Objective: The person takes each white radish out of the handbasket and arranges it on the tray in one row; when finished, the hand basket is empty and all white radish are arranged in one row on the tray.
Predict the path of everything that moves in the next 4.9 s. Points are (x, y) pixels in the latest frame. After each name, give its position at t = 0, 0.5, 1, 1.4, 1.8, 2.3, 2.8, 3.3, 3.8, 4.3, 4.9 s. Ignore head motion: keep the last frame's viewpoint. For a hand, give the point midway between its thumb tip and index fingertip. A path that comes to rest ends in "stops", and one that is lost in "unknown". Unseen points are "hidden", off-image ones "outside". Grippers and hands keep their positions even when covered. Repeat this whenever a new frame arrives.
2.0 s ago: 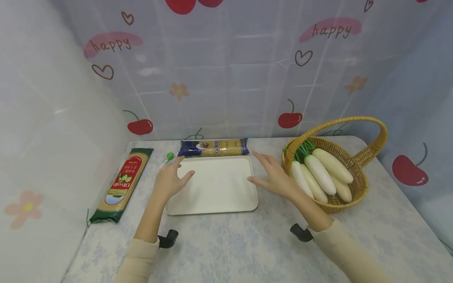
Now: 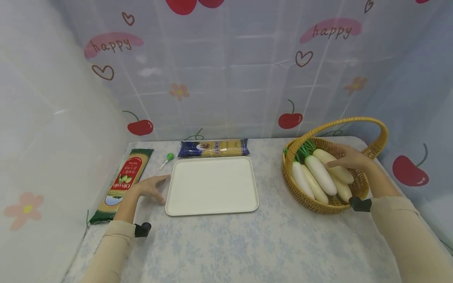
cream-white radish with green top: (333, 166) (333, 166) (333, 166) (332, 166) (332, 166) (332, 165) (336, 165) (339, 165) (339, 176) (337, 186) (334, 202)
right hand: (328, 155) (327, 158) (328, 159) (328, 158) (329, 159) (329, 160) (334, 157) (340, 156) (341, 166) (341, 180) (340, 194)

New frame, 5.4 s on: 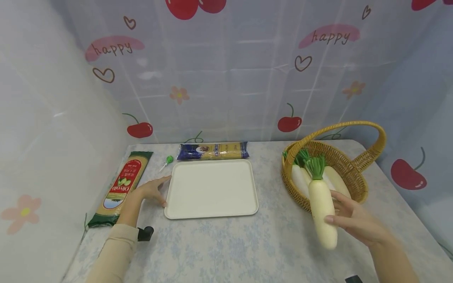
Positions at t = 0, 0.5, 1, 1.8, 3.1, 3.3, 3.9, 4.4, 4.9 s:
cream-white radish with green top: (323, 212) (306, 211) (287, 204) (255, 188) (209, 181) (204, 184) (190, 192) (186, 194) (185, 194)
right hand: (326, 204) (307, 200) (287, 195) (255, 180) (211, 174) (206, 177) (193, 186) (188, 189) (187, 189)

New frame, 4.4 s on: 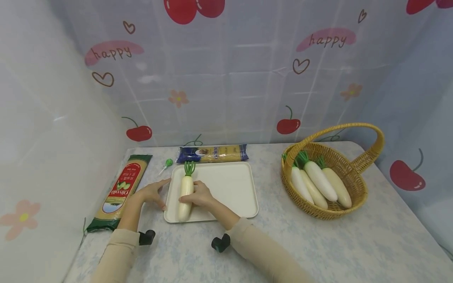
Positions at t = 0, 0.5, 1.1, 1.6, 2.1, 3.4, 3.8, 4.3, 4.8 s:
right hand: (188, 192) (187, 192) (187, 194) (189, 192) (197, 191) (239, 189) (264, 192) (296, 182) (323, 167)

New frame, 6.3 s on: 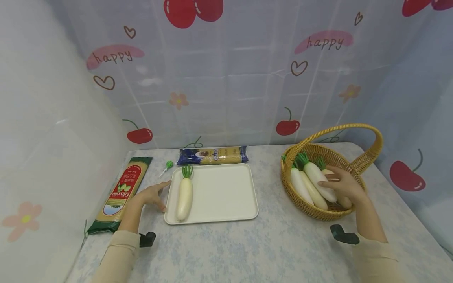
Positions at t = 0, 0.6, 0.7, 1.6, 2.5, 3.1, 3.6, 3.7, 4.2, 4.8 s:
bright white radish with green top: (320, 182) (320, 182) (320, 182) (317, 182) (321, 180) (328, 183) (335, 190) (336, 193) (342, 205) (341, 221)
right hand: (323, 174) (319, 176) (318, 176) (318, 175) (325, 172) (333, 177) (338, 185) (340, 186) (347, 199) (344, 213)

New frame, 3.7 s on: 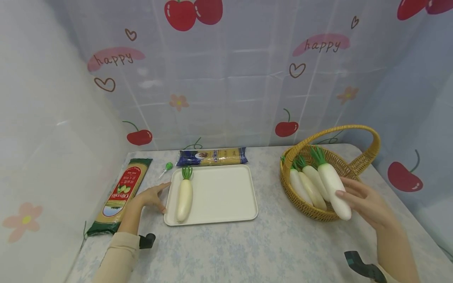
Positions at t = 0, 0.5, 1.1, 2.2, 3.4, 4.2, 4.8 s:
bright white radish with green top: (334, 191) (339, 203) (338, 218) (312, 222) (271, 207) (248, 194) (233, 190)
right hand: (338, 186) (345, 199) (343, 213) (317, 215) (274, 201) (251, 189) (234, 185)

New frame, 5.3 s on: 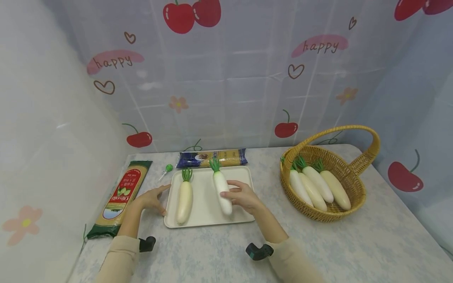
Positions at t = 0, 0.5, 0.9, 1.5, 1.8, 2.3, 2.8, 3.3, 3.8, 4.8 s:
bright white radish with green top: (222, 193) (215, 195) (209, 196) (201, 199) (200, 199) stops
right hand: (225, 188) (218, 190) (212, 192) (204, 194) (204, 193) (202, 192) (203, 192) (203, 193) (203, 193) (212, 193)

